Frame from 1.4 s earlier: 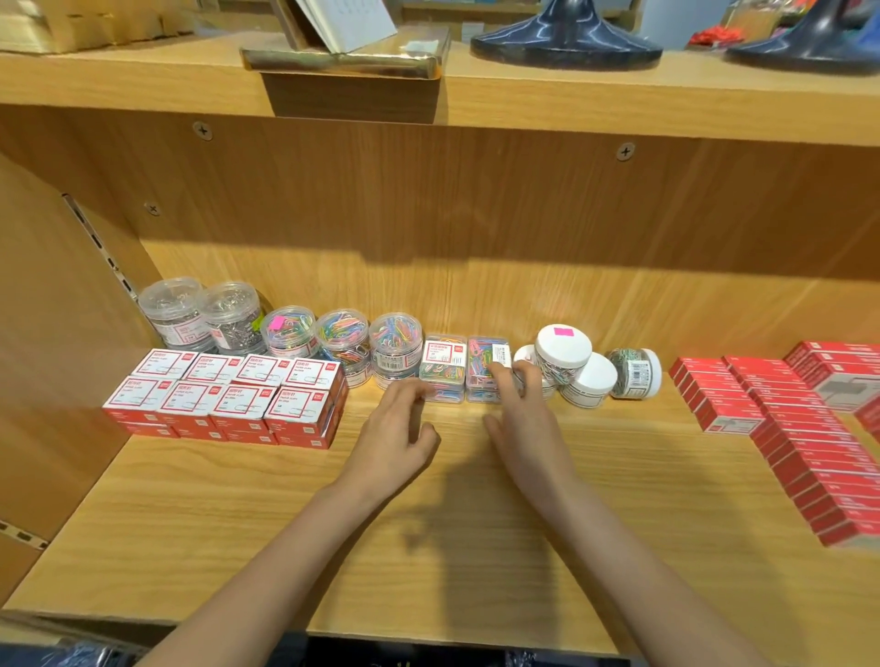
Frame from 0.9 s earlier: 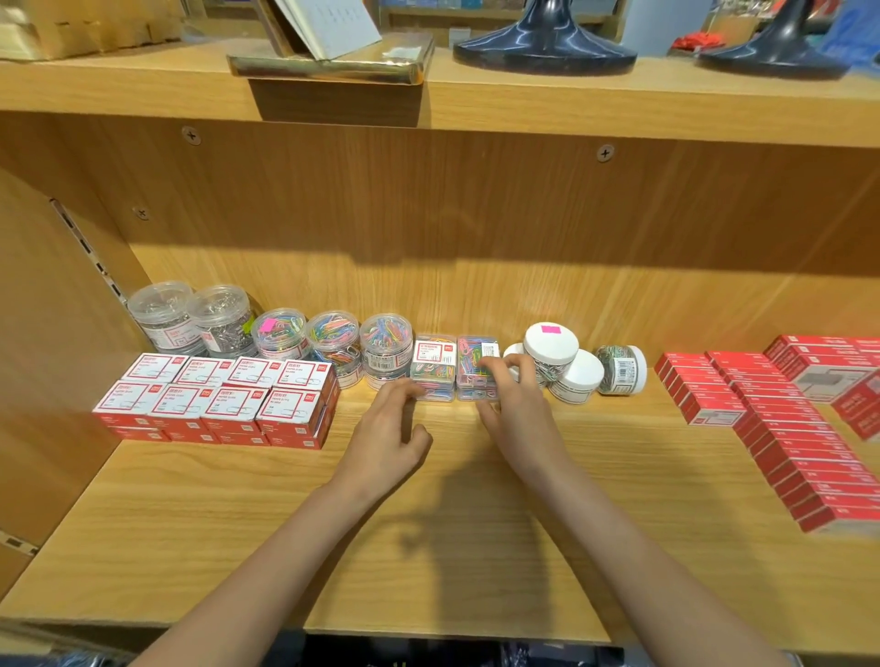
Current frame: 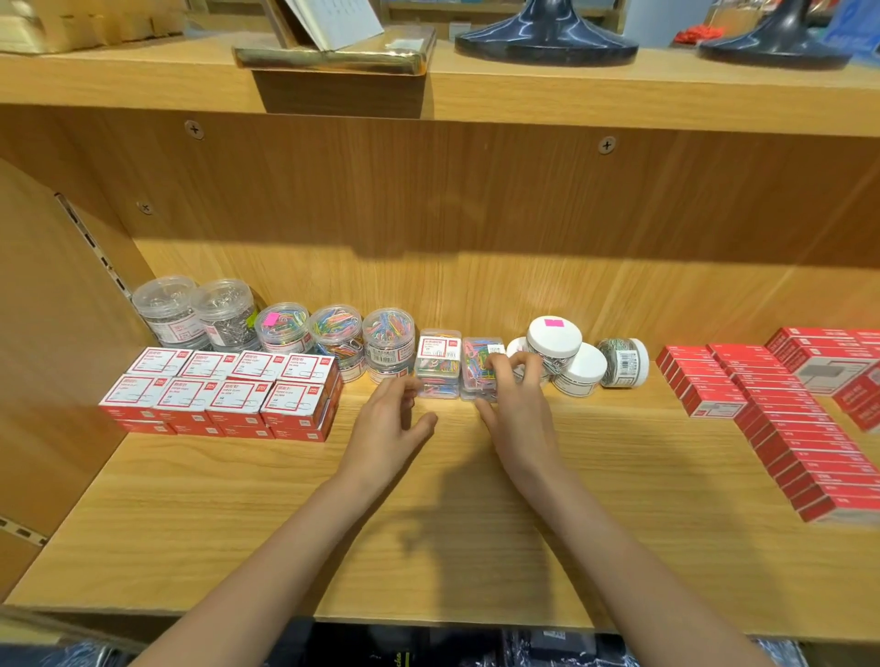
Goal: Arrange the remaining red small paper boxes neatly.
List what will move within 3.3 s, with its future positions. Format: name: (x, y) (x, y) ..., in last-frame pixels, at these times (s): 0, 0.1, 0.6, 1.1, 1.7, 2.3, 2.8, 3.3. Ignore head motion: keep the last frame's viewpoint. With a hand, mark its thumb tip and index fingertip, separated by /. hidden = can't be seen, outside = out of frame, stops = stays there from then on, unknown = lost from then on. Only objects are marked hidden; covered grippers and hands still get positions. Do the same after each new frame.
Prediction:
white-lidded jar with pink sticker: (553, 345) (553, 345) (553, 345) (554, 342) (531, 343) stops
white-lidded jar of metal pins: (623, 363) (623, 363) (623, 363) (623, 356) (581, 343) stops
left hand: (433, 415)/(426, 386) (431, 407)/(425, 385) (434, 393)/(440, 374) (567, 358)/(541, 310) (523, 376)/(524, 329) (520, 384)/(522, 331) (470, 388)/(478, 348) (329, 438)/(299, 396)
right hand: (485, 398)/(487, 360) (487, 394)/(486, 355) (572, 367)/(564, 339) (592, 365)/(624, 338) (578, 378)/(593, 329) (584, 371)/(596, 330) (594, 371)/(598, 328) (378, 414)/(358, 379)

